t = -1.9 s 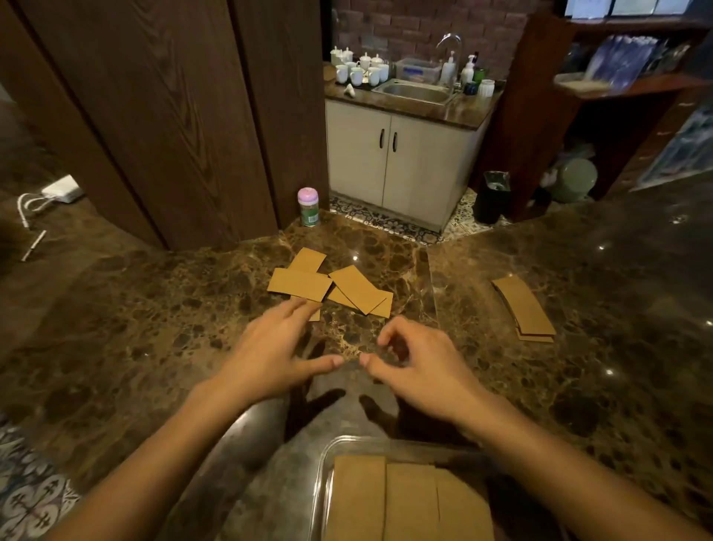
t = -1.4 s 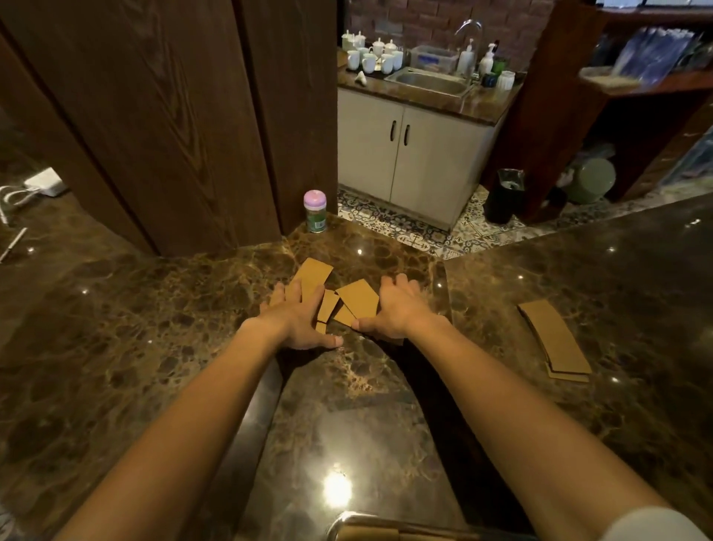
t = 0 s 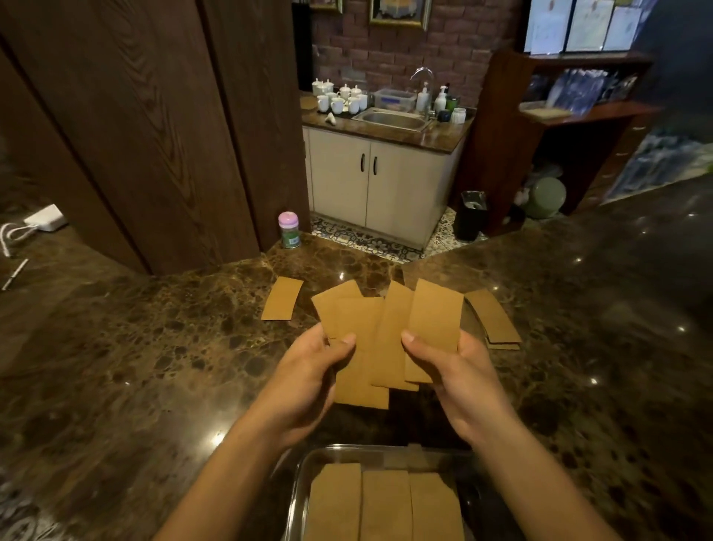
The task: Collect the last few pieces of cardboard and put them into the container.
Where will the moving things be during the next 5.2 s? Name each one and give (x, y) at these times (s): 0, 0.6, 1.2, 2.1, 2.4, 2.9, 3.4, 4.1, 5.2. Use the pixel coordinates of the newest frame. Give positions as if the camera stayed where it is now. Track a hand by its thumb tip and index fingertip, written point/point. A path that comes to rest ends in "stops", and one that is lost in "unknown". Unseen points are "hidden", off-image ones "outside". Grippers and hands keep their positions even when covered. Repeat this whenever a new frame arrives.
brown cardboard pieces: (354, 340) (351, 341) (351, 348) (369, 375) (373, 389) (419, 504) (377, 530) (381, 529) (387, 497)
brown cardboard pieces: (418, 331) (433, 327) (406, 343) (369, 373) (373, 388) (419, 503) (377, 529) (381, 528) (387, 497)
left hand: (355, 339)/(366, 319) (367, 332)/(365, 299) (336, 318)/(376, 323) (345, 334)/(378, 316) (358, 339)/(393, 324) (355, 429)/(374, 408) outside/(360, 525) outside (335, 342)/(330, 346)
right hand: (403, 334)/(411, 312) (431, 326)/(447, 305) (404, 350)/(392, 332) (366, 474)/(369, 359) (368, 488)/(379, 390) outside/(428, 503) outside/(380, 513) outside/(371, 509) (375, 521)/(376, 524)

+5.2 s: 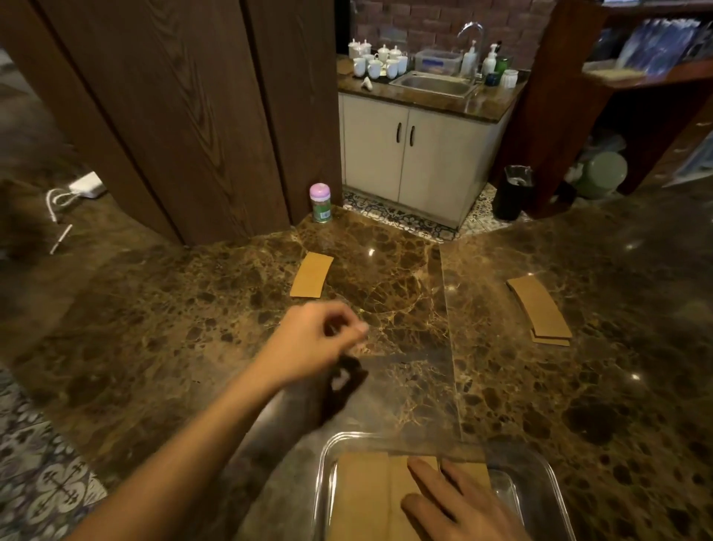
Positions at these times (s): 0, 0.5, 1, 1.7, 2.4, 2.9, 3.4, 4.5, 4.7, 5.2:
single brown cardboard piece: (311, 274) (324, 263) (380, 320) outside (411, 512) stops
stack of curved cardboard pieces: (540, 309) (540, 309) (540, 309) (540, 309) (540, 309) (540, 309) (533, 293) (492, 339) (509, 388) (500, 427)
left hand: (367, 329)/(362, 332) (330, 273)/(307, 259) (361, 296)/(377, 308) outside/(392, 515) outside outside (464, 443)/(461, 368) (493, 294)/(489, 300) (521, 333)/(514, 341) (515, 340)/(527, 348)

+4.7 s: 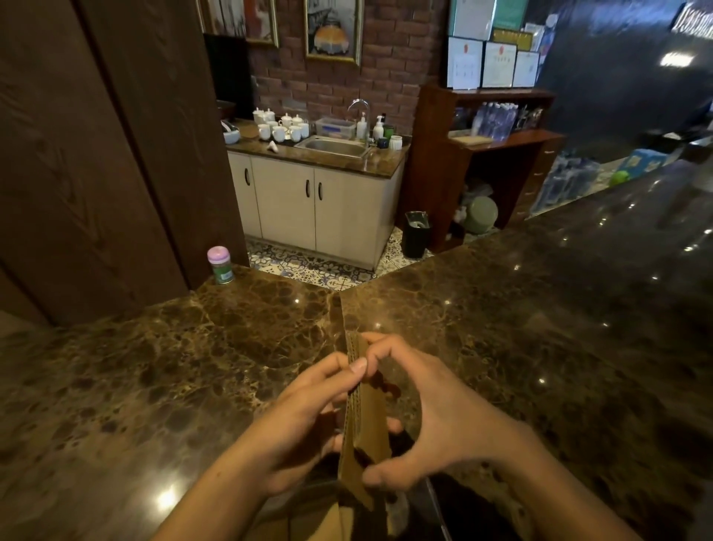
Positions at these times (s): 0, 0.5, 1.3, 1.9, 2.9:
stack of curved cardboard pieces: (365, 418) (347, 455) (346, 481) outside outside
left hand: (368, 368)/(378, 374) (349, 377)/(374, 380) (348, 456)/(372, 406) outside outside
right hand: (365, 477)/(358, 374) outside/(342, 440) outside/(345, 452) outside/(354, 513) outside

